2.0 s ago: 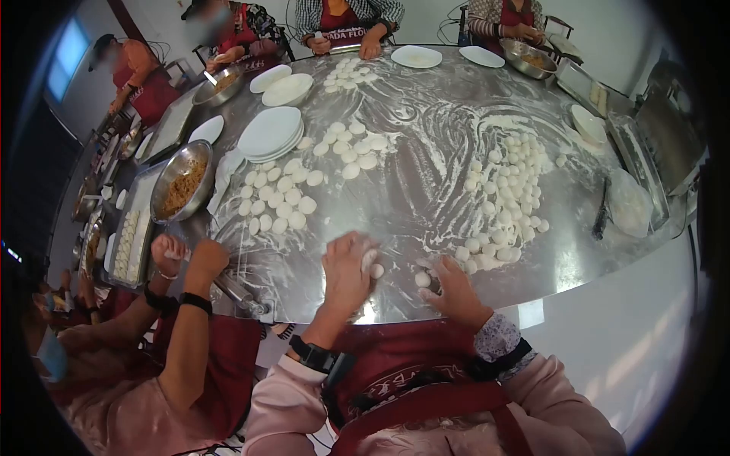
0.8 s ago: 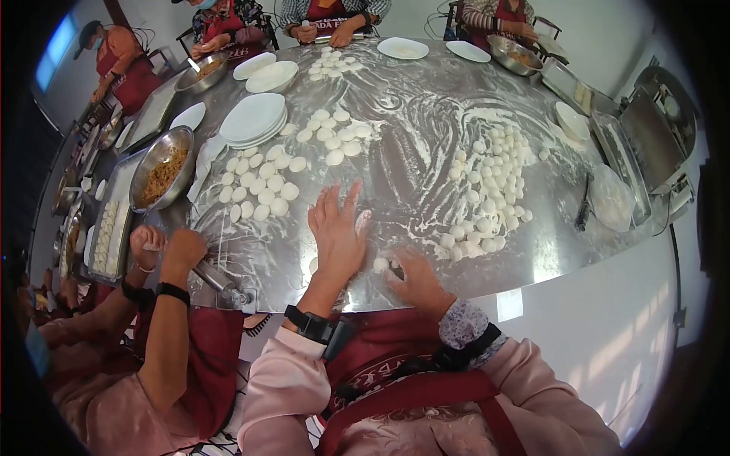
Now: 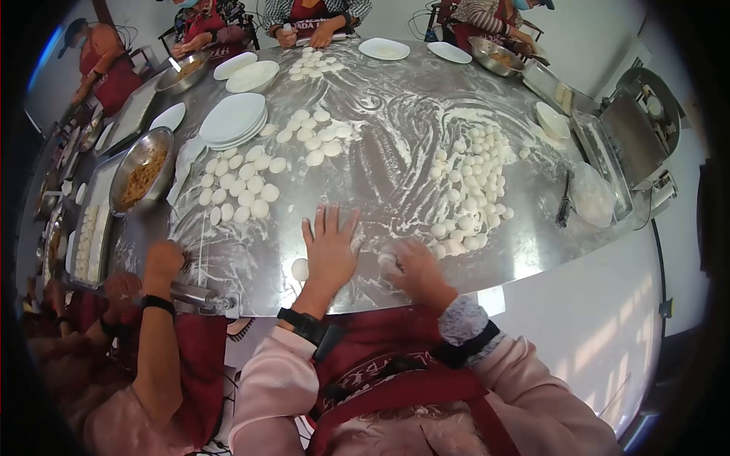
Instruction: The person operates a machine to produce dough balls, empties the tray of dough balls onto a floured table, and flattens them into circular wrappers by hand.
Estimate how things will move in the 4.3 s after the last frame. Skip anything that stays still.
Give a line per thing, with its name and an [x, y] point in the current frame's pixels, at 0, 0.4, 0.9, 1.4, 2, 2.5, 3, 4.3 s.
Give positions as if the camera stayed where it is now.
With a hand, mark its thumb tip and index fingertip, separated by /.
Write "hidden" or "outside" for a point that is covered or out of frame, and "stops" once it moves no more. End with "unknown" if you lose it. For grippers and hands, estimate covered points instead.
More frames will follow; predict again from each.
dough ball: [311, 278] [284, 283] stops
dough ball: [388, 263] hidden hidden hidden [307, 274] stops
dough ball: hidden [442, 239] [399, 266] hidden hidden hidden [323, 247] [323, 247]
dough ball: hidden hidden hidden hidden [458, 243] [381, 267] hidden [325, 258]
dough ball: hidden hidden hidden hidden hidden hidden [425, 238] [351, 252]
left hand: [362, 238]/[357, 211] [396, 227]/[393, 189] [362, 240]/[357, 212] [357, 236]/[351, 212] [416, 243]/[422, 211] [369, 230]/[366, 197] [393, 240]/[394, 209] [426, 229]/[431, 193]
right hand: [387, 264]/[389, 248] [438, 246]/[440, 230] [399, 269]/[402, 251] [385, 272]/[383, 258] [451, 257]/[456, 241] [382, 272]/[384, 250] [416, 251]/[420, 231] [445, 234]/[447, 215]

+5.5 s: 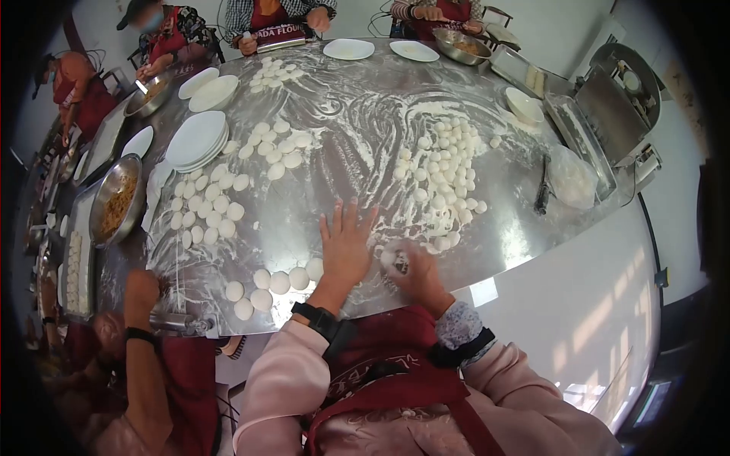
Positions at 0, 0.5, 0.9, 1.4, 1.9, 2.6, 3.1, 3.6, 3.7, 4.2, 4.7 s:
dough ball: [261, 300] [261, 300] [261, 300] [261, 300] [261, 300] [261, 300] [245, 312] [232, 256] stops
dough ball: hidden [329, 261] [329, 261] [329, 261] [329, 261] [329, 261] [285, 284] hidden hidden hidden hidden
dough ball: [388, 258] hidden hidden hidden [332, 261] [332, 261] [332, 261] hidden hidden hidden hidden
dough ball: hidden [441, 243] [401, 260] [392, 269] [378, 264] [359, 258] [359, 258] [315, 189] [314, 159] hidden hidden
dough ball: hidden hidden hidden hidden [432, 246] [382, 248] [345, 250] [329, 179] [328, 149] hidden hidden
dough ball: hidden hidden hidden hidden hidden hidden [355, 271] [339, 201] [336, 171] [356, 117] [355, 119]
left hand: [375, 238]/[375, 207] [421, 242]/[422, 210] [381, 238]/[384, 205] [393, 231]/[393, 194] [413, 246]/[418, 213] [438, 251]/[444, 220] [321, 283]/[296, 247] [314, 232]/[305, 201] [311, 199]/[304, 170] [301, 136]/[288, 112] [326, 165]/[319, 136]
right hand: [391, 264]/[396, 245] [443, 252]/[444, 233] [402, 270]/[409, 251] [401, 268]/[406, 250] [433, 257]/[437, 238] [451, 252]/[452, 242] [406, 281]/[401, 254] [326, 246]/[313, 217] [321, 211]/[311, 184] [377, 128]/[377, 109] [459, 128]/[463, 121]

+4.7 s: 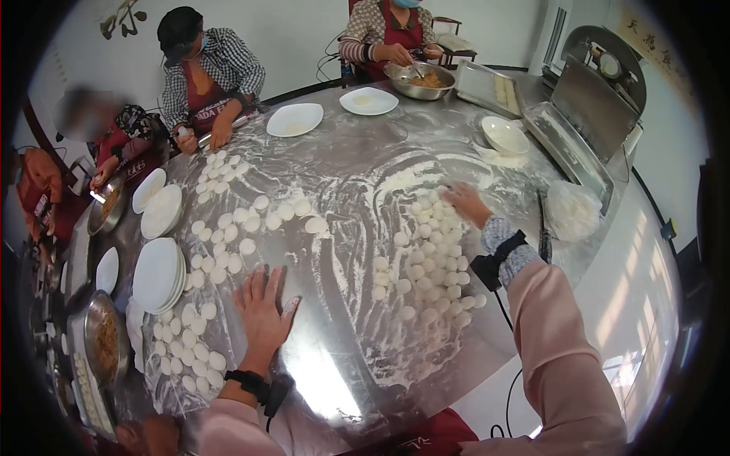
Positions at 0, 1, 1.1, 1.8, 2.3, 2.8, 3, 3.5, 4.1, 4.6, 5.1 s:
dough ball: hidden [315, 436] [310, 443] hidden hidden hidden outside stops
dough ball: hidden [387, 383] [387, 383] [352, 415] [324, 440] [320, 444] [312, 449] outside outside stops
dough ball: hidden hidden hidden hidden hidden hidden hidden [328, 448] hidden hidden [273, 451]
dough ball: hidden hidden hidden hidden hidden hidden hidden hidden [364, 418] [324, 443] [312, 446]
pile of dough balls: [433, 253] [416, 298] stops
left hand: [294, 301]/[276, 269] [323, 403]/[321, 387] [319, 411]/[314, 398] [314, 412]/[282, 392] [288, 404]/[269, 384] [283, 414]/[260, 394] [336, 409]/[312, 390] [304, 402]/[285, 380] [357, 397]/[345, 373] [314, 398]/[293, 374] [338, 393]/[325, 370]
right hand: [439, 198]/[442, 183] [391, 374]/[383, 346] [394, 375]/[387, 349] [357, 416]/[348, 403] [332, 436]/[328, 420] [330, 426]/[325, 413] [368, 414]/[363, 401] [337, 432]/[339, 416] [378, 386]/[369, 373] [343, 413]/[336, 399] [361, 388]/[358, 372]

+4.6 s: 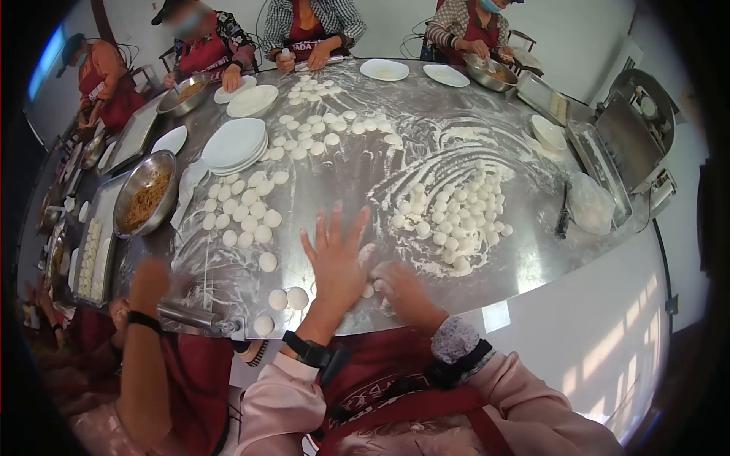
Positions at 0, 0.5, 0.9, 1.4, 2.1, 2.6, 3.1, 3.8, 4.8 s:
dough ball: [367, 290] [353, 292] [342, 294] [327, 296] stops
dough ball: hidden [402, 260] [380, 286] hidden hidden [348, 287] stops
dough ball: hidden hidden hidden [441, 239] [393, 286] [376, 287] [359, 287] [359, 287] hidden
dough ball: hidden hidden hidden hidden hidden hidden [426, 272] [450, 278] [439, 282]
left hand: [368, 249]/[364, 214] [380, 266]/[379, 237] [362, 260]/[359, 228] [408, 265]/[411, 232] [375, 259]/[372, 230] [431, 267]/[438, 235] [408, 276]/[415, 251] [413, 278]/[414, 263] [393, 244]/[394, 217]
right hand: [379, 286]/[378, 269] [401, 269]/[404, 251] [377, 298]/[381, 275] [441, 247]/[445, 228] [400, 279]/[403, 272] [464, 272]/[473, 255] [429, 280]/[435, 265] [446, 289]/[455, 270] [436, 292]/[443, 273]

